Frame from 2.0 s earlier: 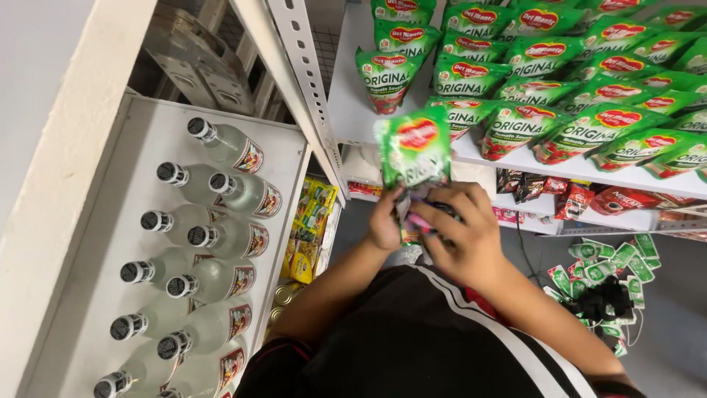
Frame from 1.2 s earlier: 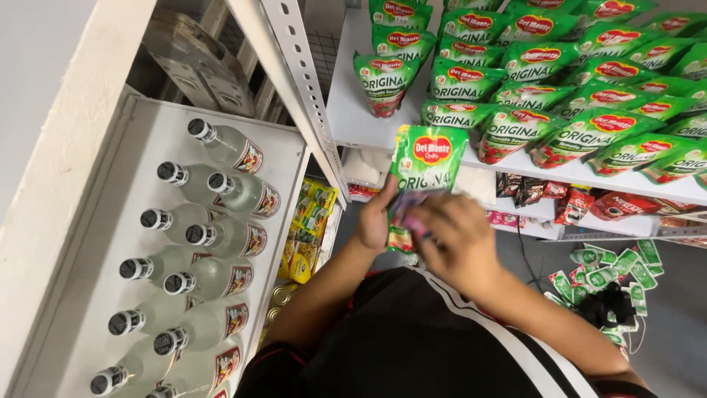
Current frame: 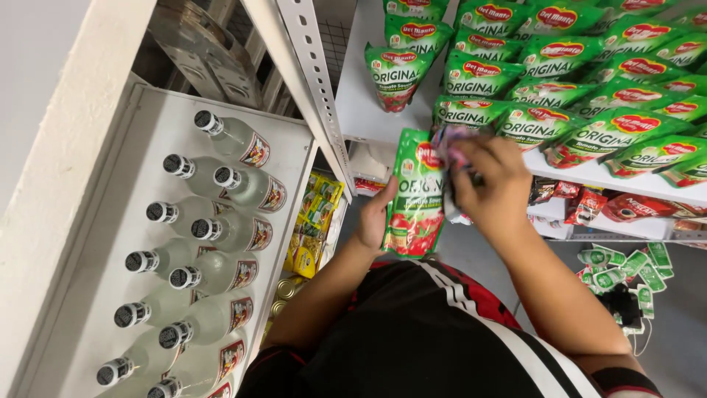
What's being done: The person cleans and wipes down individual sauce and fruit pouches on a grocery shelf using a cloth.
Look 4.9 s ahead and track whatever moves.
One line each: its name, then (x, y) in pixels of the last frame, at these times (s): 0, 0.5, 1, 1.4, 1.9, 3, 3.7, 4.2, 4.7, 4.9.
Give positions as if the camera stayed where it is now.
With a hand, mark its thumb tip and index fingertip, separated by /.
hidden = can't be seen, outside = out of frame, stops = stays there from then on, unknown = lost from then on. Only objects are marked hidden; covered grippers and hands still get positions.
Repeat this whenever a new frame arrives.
green Del Monte tomato sauce pouch: (418, 193) (417, 194) (413, 194) (410, 186) (387, 103) (382, 96) stops
green Del Monte tomato sauce pouch: (468, 115) (468, 115) (468, 115) (468, 115) (468, 115) (468, 115) (488, 139) (485, 154) (460, 176) (462, 164)
pink and purple patterned cloth: (455, 155) (455, 155) (470, 186) (457, 199) (418, 182) (423, 185) (441, 215) (452, 245) (534, 172) (453, 205)
left hand: (391, 175)/(425, 176) (393, 174)/(429, 173) (378, 173)/(419, 170) (396, 175)/(399, 165) (373, 86)/(374, 84) (456, 101)/(457, 73) (482, 112)/(472, 100) (462, 172)/(490, 129) (433, 144)/(470, 149) (423, 159)/(467, 166)
right hand: (452, 173)/(450, 155) (453, 178)/(451, 156) (478, 163)/(476, 146) (447, 176)/(449, 156) (408, 169)/(412, 153) (414, 166)/(419, 146) (448, 196)/(457, 166) (463, 211)/(450, 193) (551, 188)/(558, 152) (445, 228)/(455, 199)

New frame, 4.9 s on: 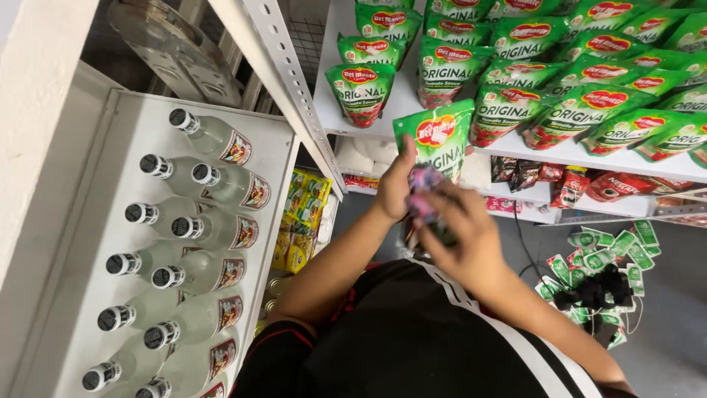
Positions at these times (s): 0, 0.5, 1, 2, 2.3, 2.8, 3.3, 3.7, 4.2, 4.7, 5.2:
green Del Monte tomato sauce pouch: (435, 158) (433, 164) (424, 172) (439, 188) (444, 196) (471, 168) (426, 178) (391, 167) (379, 157) (383, 152) (395, 164)
pink and purple patterned cloth: (429, 199) (426, 208) (438, 217) (492, 166) (475, 169) (470, 198) (457, 177) (431, 185) (415, 211) (405, 217) (413, 181)
left hand: (400, 154)/(443, 160) (402, 140)/(449, 120) (386, 131)/(437, 108) (413, 148)/(458, 132) (429, 159)/(468, 136) (435, 173)/(471, 138) (406, 151)/(440, 121) (355, 132)/(397, 108) (338, 133)/(371, 102) (344, 136)/(378, 106) (371, 149)/(414, 124)
right hand: (423, 222)/(429, 192) (432, 223)/(430, 189) (441, 228)/(436, 205) (474, 194)/(474, 172) (466, 197)/(465, 173) (474, 209)/(472, 182) (452, 203)/(446, 181) (421, 212)/(415, 189) (419, 228)/(412, 199) (415, 228)/(408, 204) (406, 201)/(407, 176)

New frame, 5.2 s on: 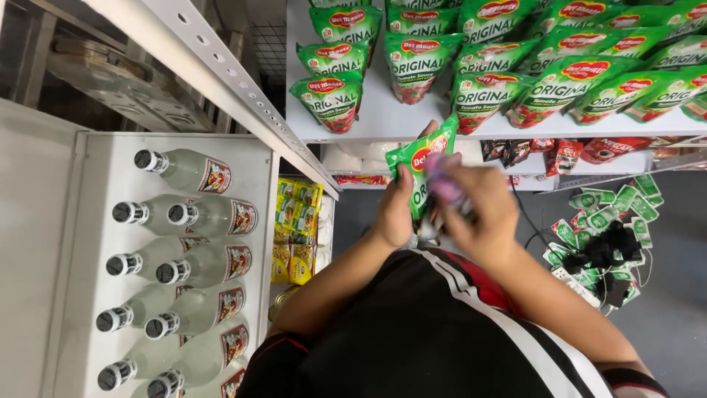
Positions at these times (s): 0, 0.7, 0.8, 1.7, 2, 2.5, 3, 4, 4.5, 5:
green Del Monte tomato sauce pouch: (421, 171) (434, 194) (433, 199) (430, 155) (416, 184) (430, 190) (444, 200) (566, 238) (545, 245) (529, 261)
pink and purple patterned cloth: (444, 188) (482, 198) (482, 213) (428, 190) (435, 170) (432, 187) (450, 194) (556, 262) (537, 306) (556, 270)
left hand: (397, 163)/(434, 125) (408, 160)/(448, 146) (413, 161)/(443, 142) (401, 156)/(431, 142) (391, 149)/(435, 150) (404, 156)/(451, 157) (415, 162)/(451, 181) (572, 182)/(606, 225) (556, 196)/(588, 226) (539, 215)/(573, 254)
right hand: (438, 208)/(439, 184) (486, 169)/(472, 145) (466, 189)/(466, 160) (432, 192)/(434, 165) (442, 201)/(434, 173) (443, 218)/(430, 192) (454, 222)/(446, 191) (544, 288)/(564, 254) (533, 334)/(541, 302) (532, 298)/(548, 269)

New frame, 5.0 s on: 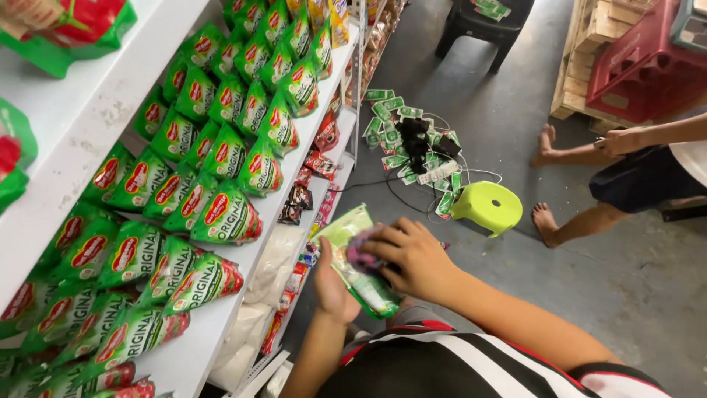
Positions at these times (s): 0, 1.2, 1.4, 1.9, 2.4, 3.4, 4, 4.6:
green Del Monte tomato sauce pouch: (356, 263) (307, 309) (307, 294) (244, 312) (186, 371) (185, 391) outside (205, 372)
pink and purple patterned cloth: (367, 251) (318, 287) (300, 314) (298, 336) (297, 302) (302, 344) (315, 346) (314, 307)
left hand: (318, 238)/(364, 223) (245, 309)/(283, 261) (249, 298)/(295, 261) (189, 336)/(226, 274) (193, 382)/(136, 343) outside/(143, 364) outside/(144, 370) (207, 380)/(174, 349)
right hand: (385, 281)/(362, 261) (357, 297)/(324, 303) (330, 310)/(296, 310) (328, 332)/(288, 340) (276, 274)/(263, 259) (305, 349)/(278, 351) (301, 346)/(282, 335) (304, 313)/(290, 303)

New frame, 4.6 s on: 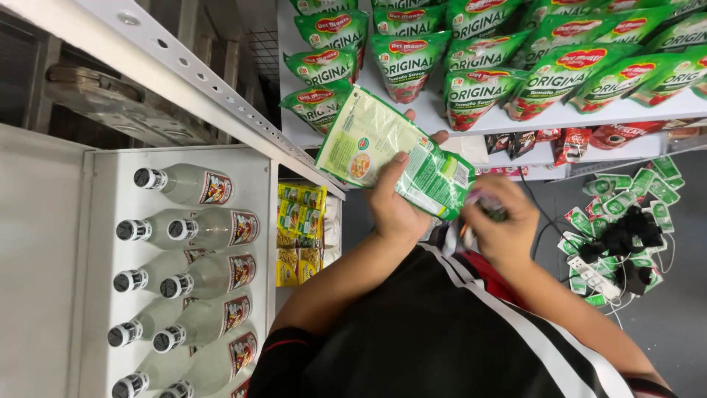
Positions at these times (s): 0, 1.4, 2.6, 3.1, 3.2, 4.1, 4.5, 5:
green Del Monte tomato sauce pouch: (395, 153) (395, 153) (425, 172) (424, 177) (437, 182) (457, 142) (442, 184) (431, 185)
pink and purple patterned cloth: (473, 218) (518, 215) (439, 231) (442, 233) (458, 192) (468, 197) (470, 152) (449, 174)
left hand: (401, 159)/(395, 114) (375, 150)/(406, 113) (382, 144)/(442, 134) (381, 142)/(444, 140) (395, 151)/(449, 148) (449, 209)/(446, 139) (400, 158)/(447, 149) (397, 155)/(438, 150)
right hand: (460, 211)/(466, 194) (516, 211)/(520, 191) (458, 247)/(435, 227) (460, 243)/(436, 221) (476, 214)/(458, 190) (457, 191)/(467, 167) (468, 165)/(472, 143) (450, 195)/(442, 172)

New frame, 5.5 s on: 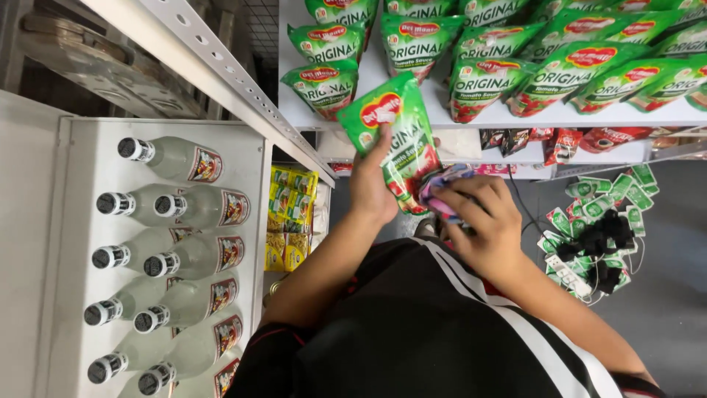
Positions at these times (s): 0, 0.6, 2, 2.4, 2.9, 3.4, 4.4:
green Del Monte tomato sauce pouch: (395, 142) (392, 140) (438, 143) (453, 143) (410, 103) (420, 92) (416, 96)
pink and purple patterned cloth: (446, 193) (445, 236) (435, 238) (428, 227) (437, 202) (420, 173) (513, 136)
left hand: (383, 130)/(408, 122) (408, 150)/(391, 112) (444, 155)/(455, 144) (446, 140)/(445, 120) (413, 105)/(417, 89) (415, 90)/(407, 57) (392, 112)/(412, 72)
right hand: (447, 212)/(443, 191) (453, 219)/(452, 201) (438, 219)/(431, 210) (427, 195)/(417, 185) (433, 184)/(423, 162) (410, 151)/(406, 128) (535, 121)/(582, 66)

